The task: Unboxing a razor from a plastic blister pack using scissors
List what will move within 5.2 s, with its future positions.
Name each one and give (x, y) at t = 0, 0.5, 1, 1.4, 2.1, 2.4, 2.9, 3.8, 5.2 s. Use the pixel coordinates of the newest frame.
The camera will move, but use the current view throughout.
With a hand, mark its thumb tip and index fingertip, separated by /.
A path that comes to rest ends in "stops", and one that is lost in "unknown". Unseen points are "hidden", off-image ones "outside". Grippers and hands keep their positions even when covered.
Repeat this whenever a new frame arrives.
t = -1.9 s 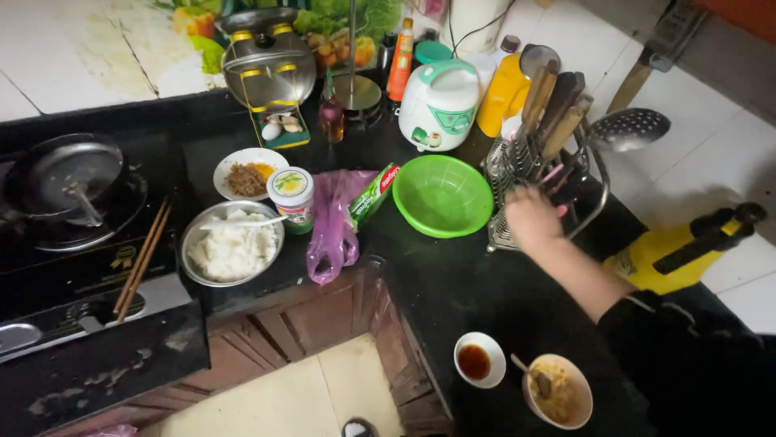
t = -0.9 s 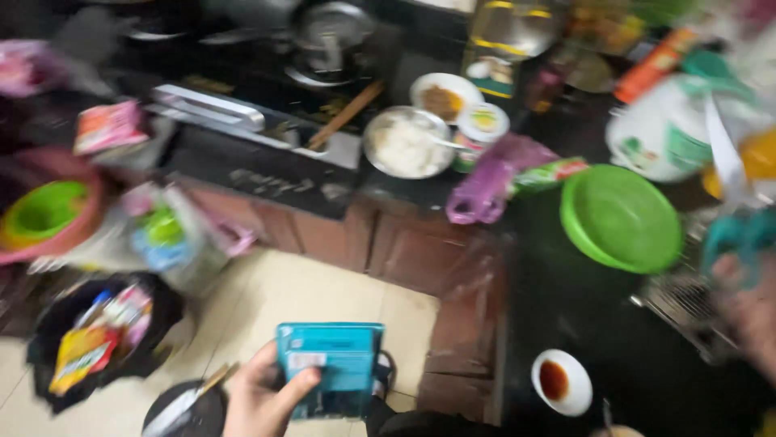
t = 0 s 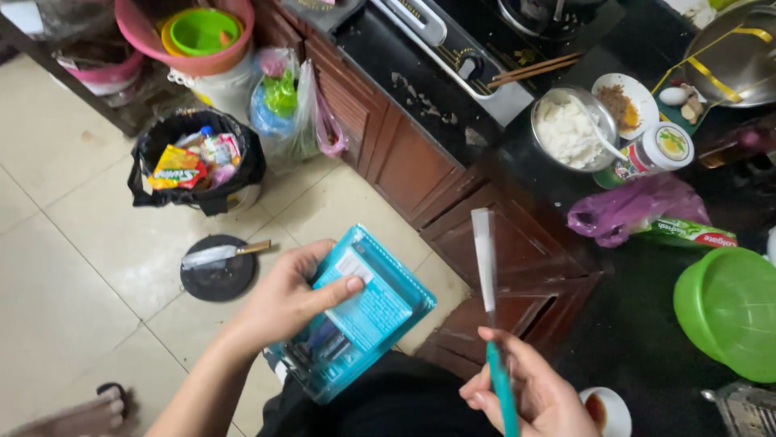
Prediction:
teal-handled scissors: (492, 328) (460, 384) (461, 404) (462, 404) (451, 404) (456, 419) (444, 410) (443, 416) (451, 406)
teal razor blister pack: (349, 316) (343, 361) (344, 385) (340, 387) (359, 413) (363, 416) (370, 425) outside (375, 416)
blue-handled razor: (318, 339) (306, 386) (304, 417) (298, 419) outside outside outside hidden hidden
left hand: (361, 285)/(354, 282) (364, 327)/(354, 322) (364, 358)/(349, 354) (360, 367)/(343, 359) (384, 396)/(358, 384) (386, 403)/(363, 388) (393, 414)/(376, 399) (407, 436)/(378, 415) (414, 420)/(397, 389)
right hand: (477, 400)/(485, 332) outside/(455, 376) outside/(453, 390) outside/(462, 395) outside/(442, 395) outside/(436, 405) outside/(449, 369) outside/(418, 399) outside/(436, 374)

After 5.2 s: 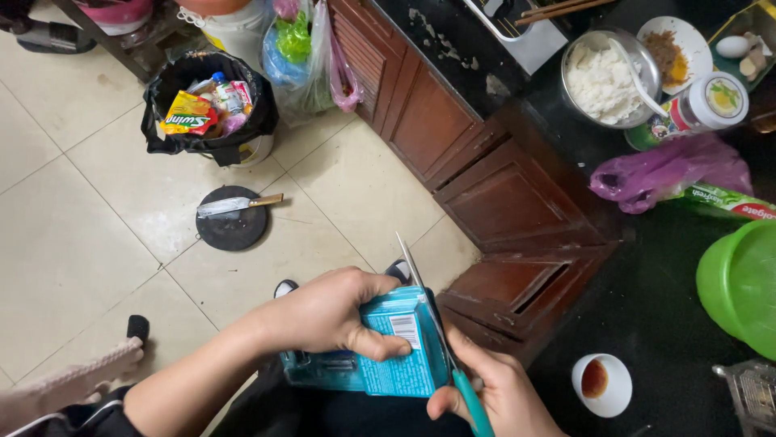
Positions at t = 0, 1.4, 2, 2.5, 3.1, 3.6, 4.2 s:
teal-handled scissors: (446, 350) (158, 50) (179, 54) (449, 179) (582, 221) (597, 167) (593, 81)
teal razor blister pack: (367, 350) (108, 198) (106, 139) outside (406, 86) (408, 80) (405, 61)
left hand: (406, 356)/(392, 327) (117, 213)/(99, 199) (109, 157)/(93, 132) (242, 28)/(253, 18) (389, 110)/(387, 87) (392, 120)/(405, 104) (397, 127)/(405, 93)
right hand: (427, 395)/(434, 318) (141, 56)/(183, 57) (185, 76)/(204, 80) (440, 204)/(458, 188) (564, 223)/(574, 229) (583, 177)/(585, 194) (425, 80)/(422, 68)

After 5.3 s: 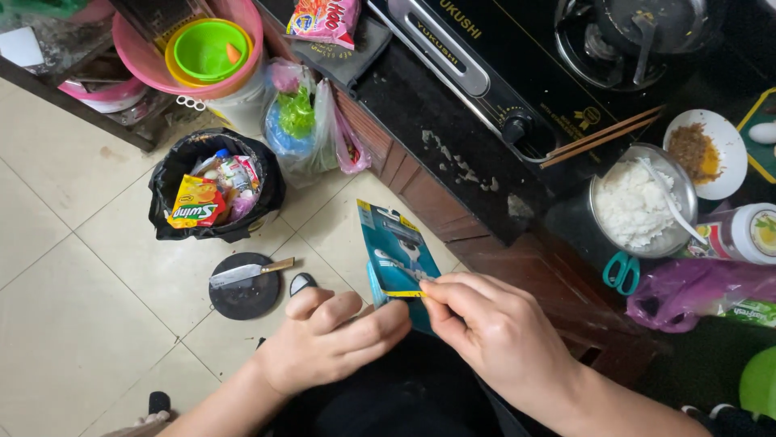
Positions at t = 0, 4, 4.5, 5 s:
teal razor blister pack: (398, 265) (374, 307) (387, 311) (404, 299)
left hand: (382, 326)/(402, 321) (351, 380)/(217, 212) (355, 388)/(221, 246) (362, 365)/(283, 243)

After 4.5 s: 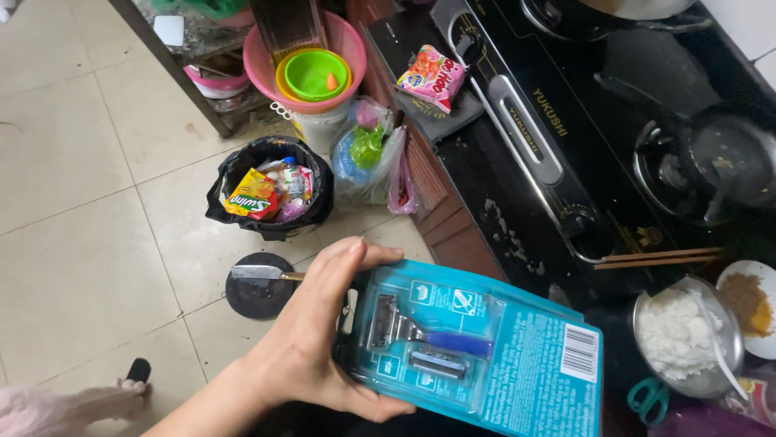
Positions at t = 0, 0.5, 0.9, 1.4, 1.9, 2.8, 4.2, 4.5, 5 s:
teal razor blister pack: (470, 348) (455, 347) (454, 327) (455, 331) (453, 330) (458, 347) (488, 368) (484, 373) (434, 317)
blue-handled razor: (433, 337) (404, 326) hidden hidden hidden (450, 334) (470, 354) (468, 362) (423, 306)
left hand: (410, 411)/(361, 248) (406, 394)/(375, 260) (457, 369)/(451, 270) (461, 380)/(474, 285) (443, 366)/(452, 279) (403, 354)/(438, 294) (379, 382)/(433, 311) (378, 381)/(425, 316) (360, 342)/(395, 278)

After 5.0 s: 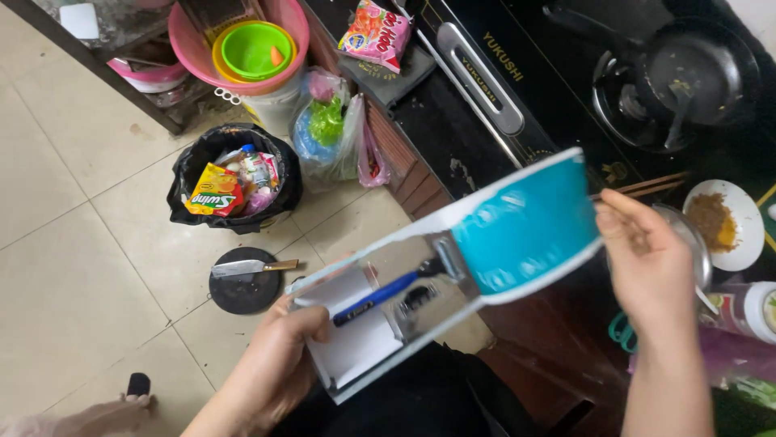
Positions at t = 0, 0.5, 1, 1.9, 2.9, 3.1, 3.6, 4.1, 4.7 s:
teal razor blister pack: (406, 297) (391, 276) (403, 276) (386, 240) (381, 242) (386, 241) (395, 181) (432, 164) (457, 144)
blue-handled razor: (394, 288) (384, 279) (408, 292) (514, 283) (453, 306) (453, 310) (459, 297) (511, 311) (538, 305)
left hand: (329, 340)/(360, 264) (336, 335)/(354, 254) (343, 345)/(361, 258) (326, 322)/(348, 244) (335, 299)/(340, 240) (338, 296)/(335, 235) (368, 243)/(361, 202) (426, 218)/(407, 206) (476, 215)/(466, 218)
right hand: (603, 217)/(610, 193) (363, 329)/(348, 298) (396, 326)/(375, 321) (500, 348)/(478, 299) (448, 356)/(428, 334) (447, 358)/(435, 336) (458, 348)/(465, 330) (505, 369)/(511, 344) (529, 357)/(545, 334)

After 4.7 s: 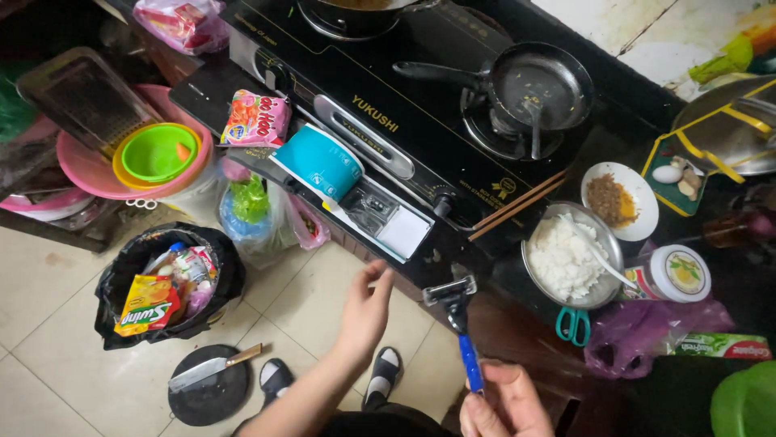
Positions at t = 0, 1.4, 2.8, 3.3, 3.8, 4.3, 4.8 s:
blue-handled razor: (466, 344) outside (328, 425) outside outside outside outside
left hand: (388, 269)/(385, 272) outside outside/(255, 371) outside/(223, 398) outside/(202, 407) outside/(226, 370) outside/(229, 379)
right hand: (470, 402)/(480, 372) (387, 418)/(400, 421) outside/(355, 414) outside/(356, 426) outside/(329, 434) outside/(359, 421) outside/(345, 435)

